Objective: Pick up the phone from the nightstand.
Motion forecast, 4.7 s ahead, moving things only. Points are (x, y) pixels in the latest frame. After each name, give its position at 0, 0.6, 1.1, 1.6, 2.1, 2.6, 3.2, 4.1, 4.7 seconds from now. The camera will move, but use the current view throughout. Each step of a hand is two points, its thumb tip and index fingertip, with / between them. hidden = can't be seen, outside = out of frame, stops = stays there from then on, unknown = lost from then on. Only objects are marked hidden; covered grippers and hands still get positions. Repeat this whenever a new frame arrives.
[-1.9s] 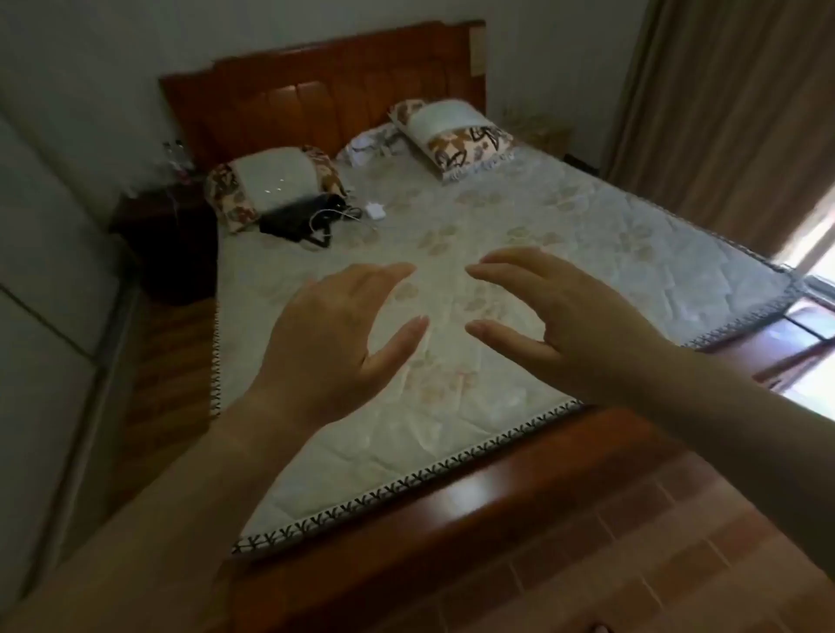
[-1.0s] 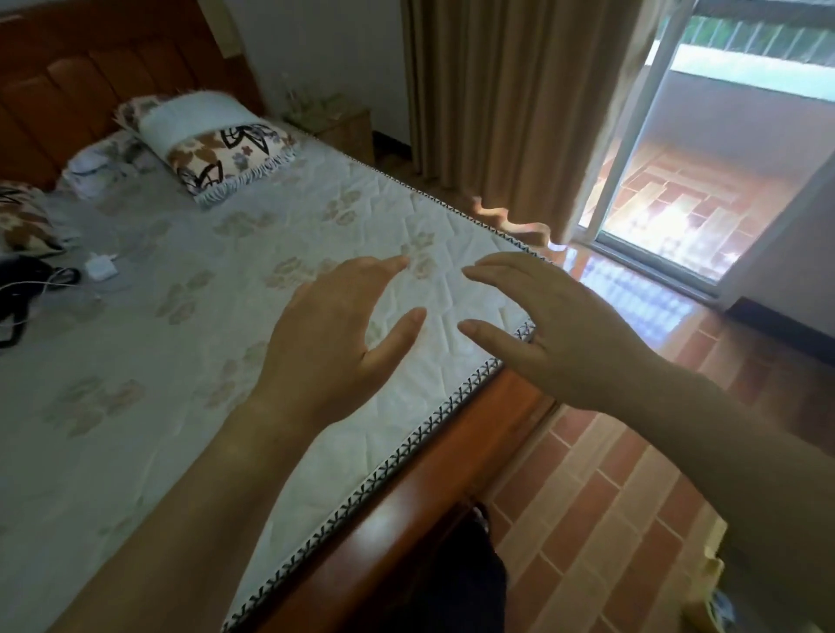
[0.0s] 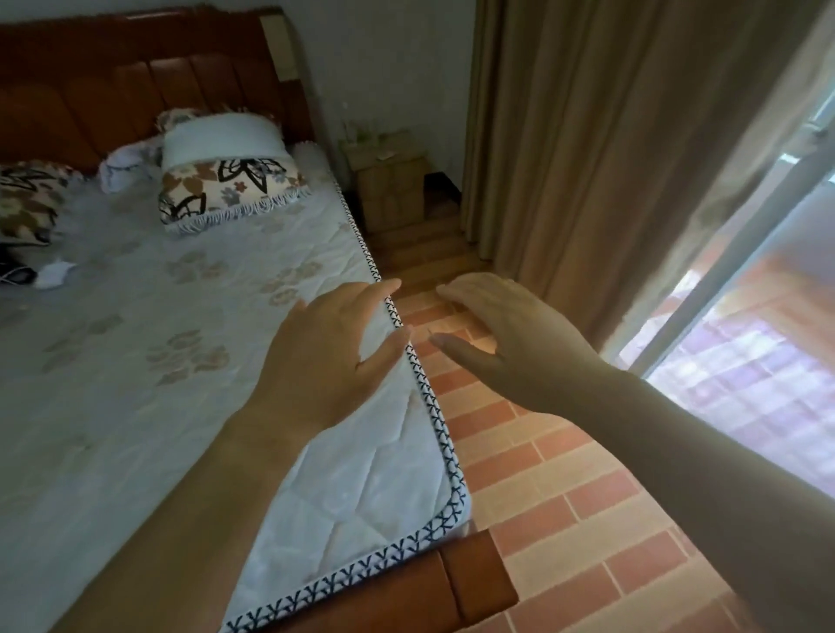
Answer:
left hand: (410, 322)/(398, 279) (605, 188)/(582, 172) (541, 97)/(530, 88) (497, 53)/(485, 50) (440, 42)/(431, 39) (405, 48)/(399, 48) (385, 93)/(379, 92) (376, 161)/(370, 158) (376, 162)/(370, 157)
right hand: (429, 330)/(433, 291) (628, 187)/(612, 173) (561, 88)/(548, 86) (506, 49)/(496, 51) (446, 43)/(439, 44) (413, 44)/(409, 44) (392, 94)/(387, 96) (384, 158)/(377, 157) (387, 162)/(379, 158)

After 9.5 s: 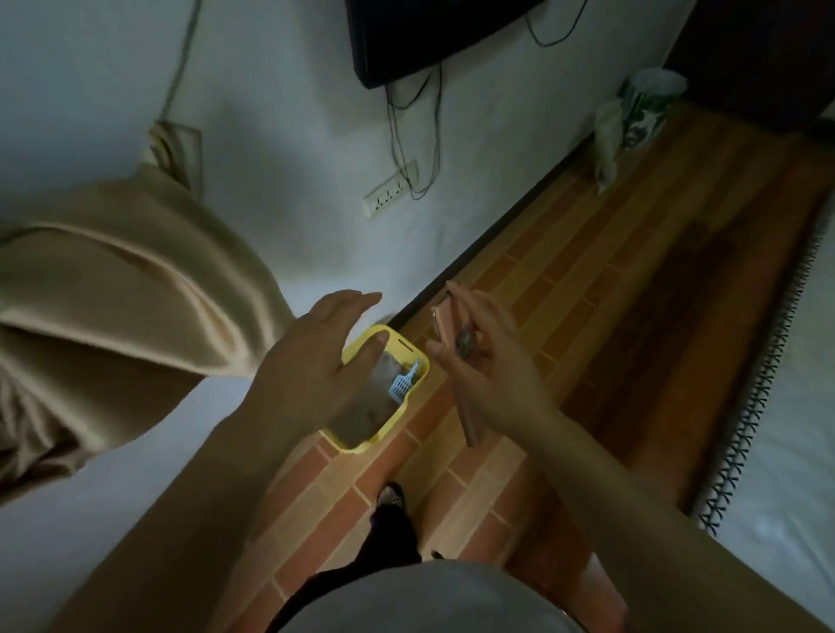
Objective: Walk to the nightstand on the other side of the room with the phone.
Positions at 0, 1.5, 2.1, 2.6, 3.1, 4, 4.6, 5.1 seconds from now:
pink smartphone: (461, 355) (811, 35) outside outside outside outside outside outside
left hand: (386, 331)/(385, 293) (766, 14)/(764, 13) outside outside outside outside outside outside
right hand: (428, 343)/(449, 279) (794, 30)/(823, 5) outside outside outside outside outside outside

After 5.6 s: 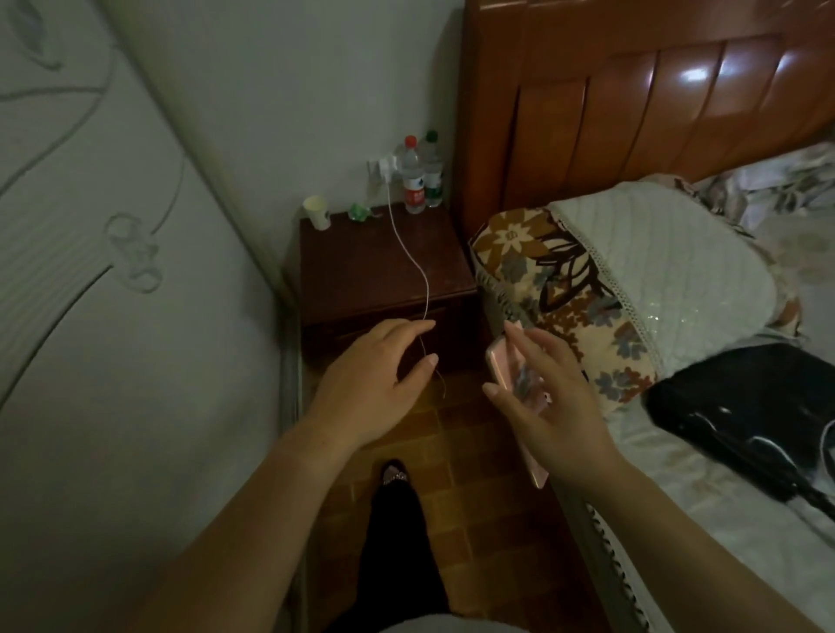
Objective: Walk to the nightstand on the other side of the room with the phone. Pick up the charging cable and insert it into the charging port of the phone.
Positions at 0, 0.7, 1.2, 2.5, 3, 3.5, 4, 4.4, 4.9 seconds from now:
pink smartphone: (522, 392) (498, 268) (472, 340) (460, 403) (465, 406) (466, 392) (468, 391) (466, 356) (467, 355)
white charging cable: (427, 283) (427, 283) (427, 283) (415, 320) (411, 317) (398, 317) (373, 324) (365, 310) (377, 307)
left hand: (438, 355)/(439, 313) (447, 264)/(449, 246) (441, 332)/(444, 317) (441, 397)/(450, 392) (440, 393)/(449, 390) (437, 397)/(440, 391) (435, 394)/(434, 395) (433, 356)/(441, 352) (440, 346)/(442, 345)
right hand: (491, 388)/(505, 320) (479, 267)/(490, 234) (459, 339)/(470, 313) (454, 406)/(466, 390) (458, 409)/(470, 395) (459, 396)/(471, 381) (460, 395)/(472, 380) (457, 358)/(469, 340) (457, 357)/(465, 333)

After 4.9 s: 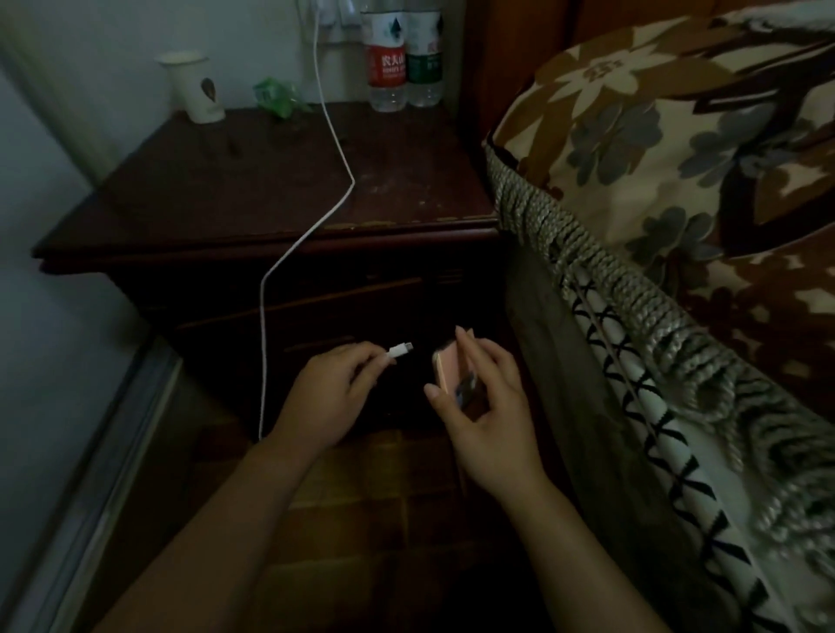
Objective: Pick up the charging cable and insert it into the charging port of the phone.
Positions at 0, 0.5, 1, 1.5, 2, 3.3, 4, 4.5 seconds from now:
pink smartphone: (458, 388) (446, 418) (431, 428) (417, 433) (415, 436) (400, 452) (392, 451) (389, 447)
white charging cable: (274, 268) (300, 268) (292, 272) (296, 272) (299, 276) (297, 293) stops
left hand: (386, 356)/(396, 358) (371, 396)/(381, 387) (358, 414)/(369, 403) (364, 418)/(368, 399) (365, 419)/(379, 400) (359, 446)/(366, 424) (348, 437)/(352, 418) (349, 437)/(351, 424)
right hand: (428, 390)/(457, 326) (417, 426)/(441, 361) (401, 459)/(434, 375) (391, 472)/(415, 381) (392, 474)/(410, 382) (380, 498)/(391, 398) (373, 495)/(379, 396) (374, 491)/(368, 390)

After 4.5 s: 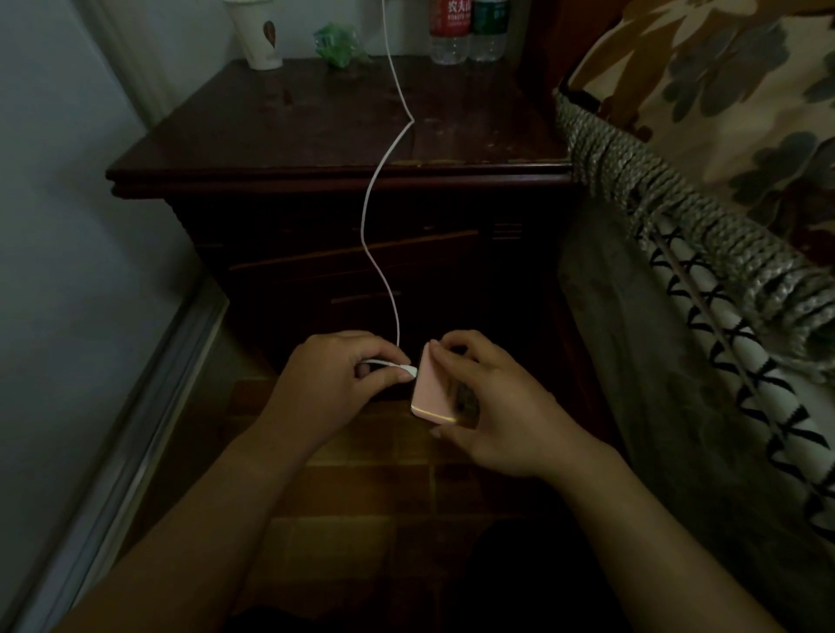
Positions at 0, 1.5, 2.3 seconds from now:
pink smartphone: (446, 390) (462, 147) outside
white charging cable: (364, 222) (364, 196) outside
left hand: (409, 373)/(411, 362) (386, 149)/(387, 96) outside
right hand: (430, 430)/(428, 331) (428, 175)/(437, 102) outside

